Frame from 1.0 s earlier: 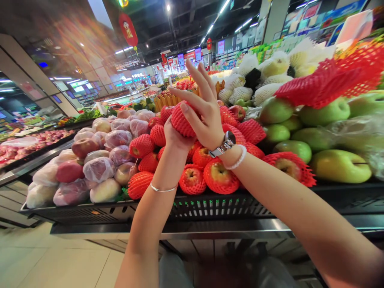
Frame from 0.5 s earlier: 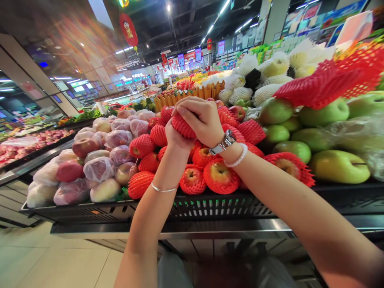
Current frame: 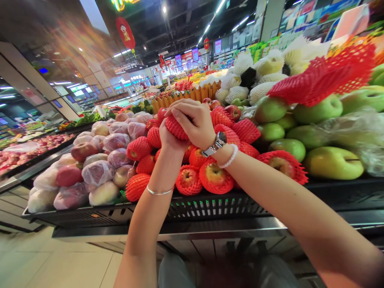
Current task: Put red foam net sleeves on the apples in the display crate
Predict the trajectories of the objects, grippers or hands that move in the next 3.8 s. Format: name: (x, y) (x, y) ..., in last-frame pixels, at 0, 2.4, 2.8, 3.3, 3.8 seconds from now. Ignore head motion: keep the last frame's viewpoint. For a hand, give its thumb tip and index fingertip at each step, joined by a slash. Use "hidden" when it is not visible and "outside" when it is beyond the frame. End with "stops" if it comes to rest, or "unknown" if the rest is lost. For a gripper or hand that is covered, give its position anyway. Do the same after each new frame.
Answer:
apple in red foam net: (178, 126) (173, 142) (168, 139) (161, 137) hidden
left hand: (169, 114)/(178, 109) (183, 157)/(181, 148) (182, 152)/(181, 149) (166, 128)/(164, 129) (177, 120)/(175, 125)
right hand: (173, 110)/(164, 120) (176, 139)/(168, 138) (175, 146)/(161, 136) (178, 142)/(175, 142) (248, 37)/(234, 34)

